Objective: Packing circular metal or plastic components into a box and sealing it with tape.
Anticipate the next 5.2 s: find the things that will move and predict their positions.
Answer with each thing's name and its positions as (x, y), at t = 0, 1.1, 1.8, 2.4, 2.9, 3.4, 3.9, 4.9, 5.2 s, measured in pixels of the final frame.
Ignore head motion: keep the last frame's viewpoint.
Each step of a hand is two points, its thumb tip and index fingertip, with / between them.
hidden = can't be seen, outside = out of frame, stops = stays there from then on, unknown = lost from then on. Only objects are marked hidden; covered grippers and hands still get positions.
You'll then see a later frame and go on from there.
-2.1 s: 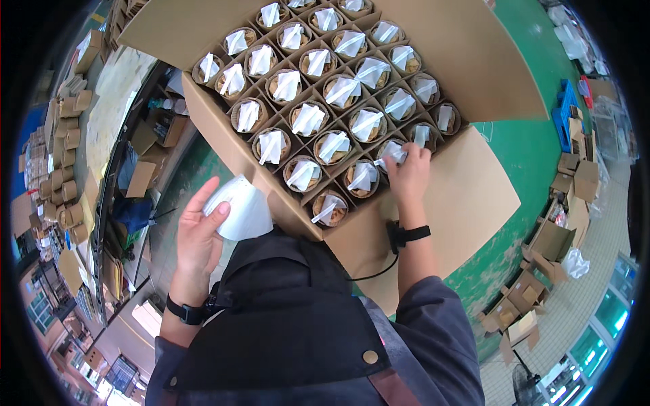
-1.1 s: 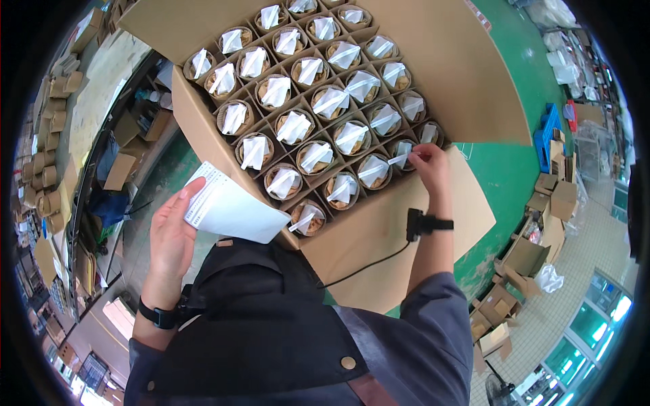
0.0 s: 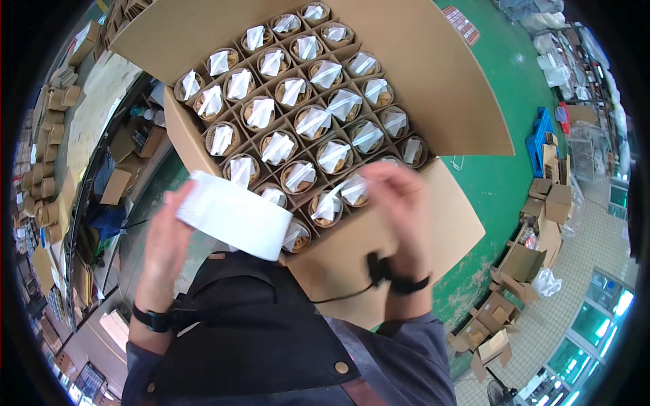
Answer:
white label backing strip: (236, 215) hidden (121, 26) (125, 29) stops
blue tape dispenser: hidden (140, 18) (157, 4) outside (142, 14) (147, 14) stops
cardboard box packed with round components: (305, 127) (305, 127) (305, 127) (305, 127) (305, 127) (309, 125) (282, 125) (278, 70) (236, 73)
right hand: (373, 186)/(372, 176) (442, 160)/(445, 149) (159, 21)/outside (167, 2)/outside (143, 44)/(150, 21) (224, 257)/(232, 268) (206, 267)/(210, 252) (238, 279)/(230, 258) (175, 235)/(198, 261)

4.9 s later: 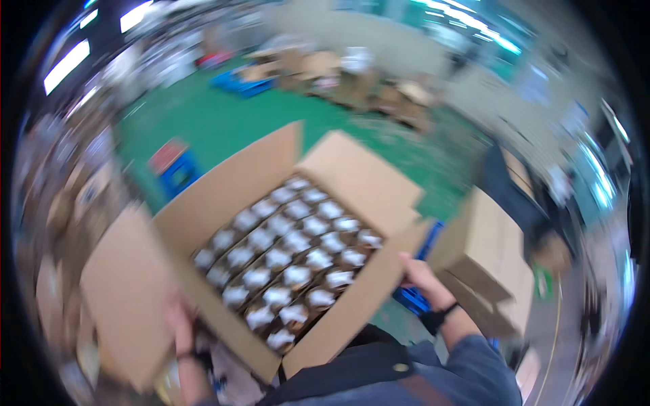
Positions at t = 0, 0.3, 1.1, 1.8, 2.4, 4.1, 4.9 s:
blue tape dispenser: (213, 374) (213, 374) (213, 374) (213, 374) (213, 374) (204, 381) (325, 230)
cardboard box packed with round components: (289, 259) (325, 248) (331, 263) (320, 231) (311, 240) (289, 268) (299, 268)
flat cardboard liner sheet: (127, 289) (176, 281) (315, 229) (305, 249) (305, 249) hidden hidden
left hand: (202, 283)/(200, 273) (139, 300)/(137, 288) (168, 311)/(148, 283) (248, 294)/(245, 302) (336, 274)/(308, 283) (292, 266)/(280, 257) (294, 256)/(292, 258)
right hand: (421, 254)/(411, 270) (408, 248)/(415, 250) (421, 195)/(394, 190) (449, 182)/(462, 177) (379, 249)/(363, 255) (209, 363)/(200, 371) (320, 220)/(330, 224)

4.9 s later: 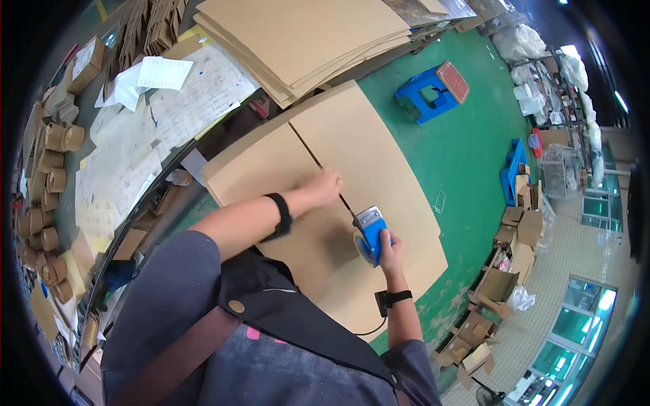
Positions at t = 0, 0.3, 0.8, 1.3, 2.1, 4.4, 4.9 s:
blue tape dispenser: (371, 234) (372, 237) (325, 159) (317, 152) (320, 162) (348, 347) (440, 332)
cardboard box packed with round components: (325, 198) (320, 192) (320, 192) (320, 192) (322, 181) (298, 157) (365, 232)
left hand: (341, 193)/(338, 190) (370, 211)/(366, 217) (277, 92)/(273, 97) (273, 121)/(271, 118) (295, 133)/(292, 129) (322, 228)/(328, 216) (369, 310)/(389, 315)
right hand: (384, 230)/(376, 241) (384, 233)/(382, 248) (333, 145)/(347, 168) (321, 135)/(341, 156) (324, 145)/(344, 165) (355, 340)/(343, 345) (439, 329)/(438, 321)

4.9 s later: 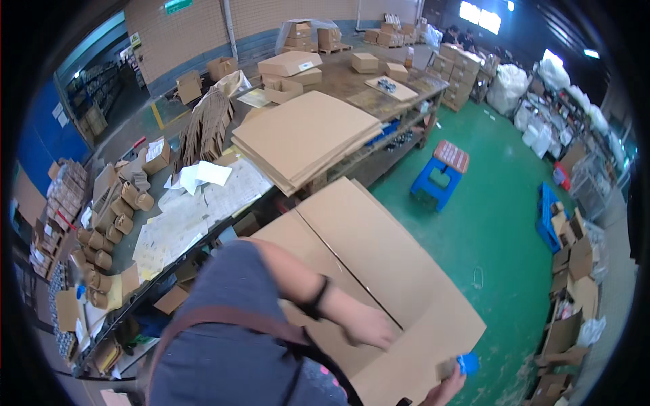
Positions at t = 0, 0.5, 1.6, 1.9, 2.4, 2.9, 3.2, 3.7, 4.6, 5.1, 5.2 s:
blue tape dispenser: (460, 366) (235, 169) (224, 163) stops
cardboard box packed with round components: (340, 269) (221, 186) (336, 272) (342, 280) (341, 285) (321, 294) (332, 316) (330, 333) outside outside outside
left hand: (358, 344)/(383, 348) (145, 246)/(156, 228) (261, 219)/(269, 219) (282, 219)/(283, 231) (267, 229)/(262, 238) (324, 208)/(318, 217) (323, 199)/(324, 210) (324, 196)/(324, 209) (274, 311)/(284, 322) (194, 380)/(202, 385) (179, 402)/(182, 405)
right hand: (461, 364)/(460, 359) (221, 182)/(234, 178) (351, 384)/(355, 384) (367, 357)/(358, 354) (353, 381)/(341, 378) (327, 405)/(325, 398) (320, 392)/(314, 382) (301, 403)/(298, 393) outside outside outside

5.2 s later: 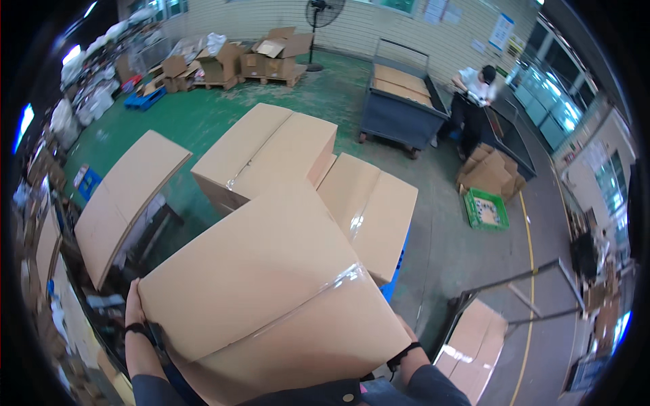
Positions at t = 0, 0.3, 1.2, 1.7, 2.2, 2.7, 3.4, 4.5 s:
cardboard box packed with round components: (272, 299) (358, 293) (370, 202) (371, 211) (370, 210) (366, 207) (322, 179) hidden
left hand: (139, 277)/(149, 280) (220, 269)/(230, 273) (311, 221)/(277, 219) (326, 235)/(293, 223) (325, 198)/(307, 185) (326, 226)/(319, 211) (283, 233)/(285, 228) (107, 280)/(104, 285)
right hand: (385, 309)/(373, 310) (445, 302)/(433, 302) (423, 217)/(427, 217) (419, 225)/(432, 232) (430, 220)/(433, 236) (429, 209)/(439, 227) (322, 219)/(330, 209) (179, 157)/(184, 156)

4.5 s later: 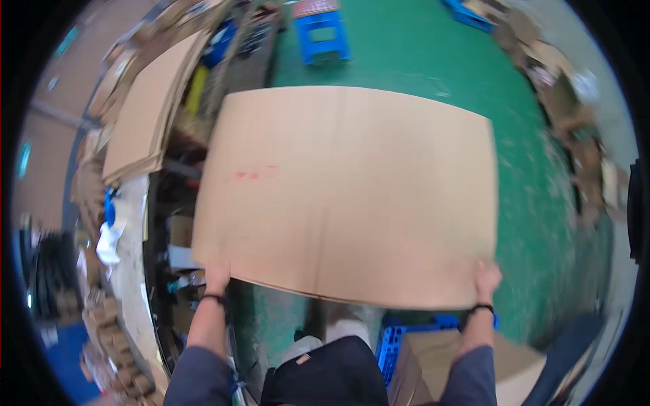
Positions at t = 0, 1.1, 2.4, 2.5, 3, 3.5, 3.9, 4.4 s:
empty folding cardboard box: (347, 193) (354, 272) (387, 134) (369, 136) (381, 147) (351, 146) (380, 101) (345, 183)
left hand: (224, 262)/(214, 256) (207, 262)/(209, 268) unknown
right hand: (476, 261)/(480, 263) (539, 366)/(524, 378) unknown

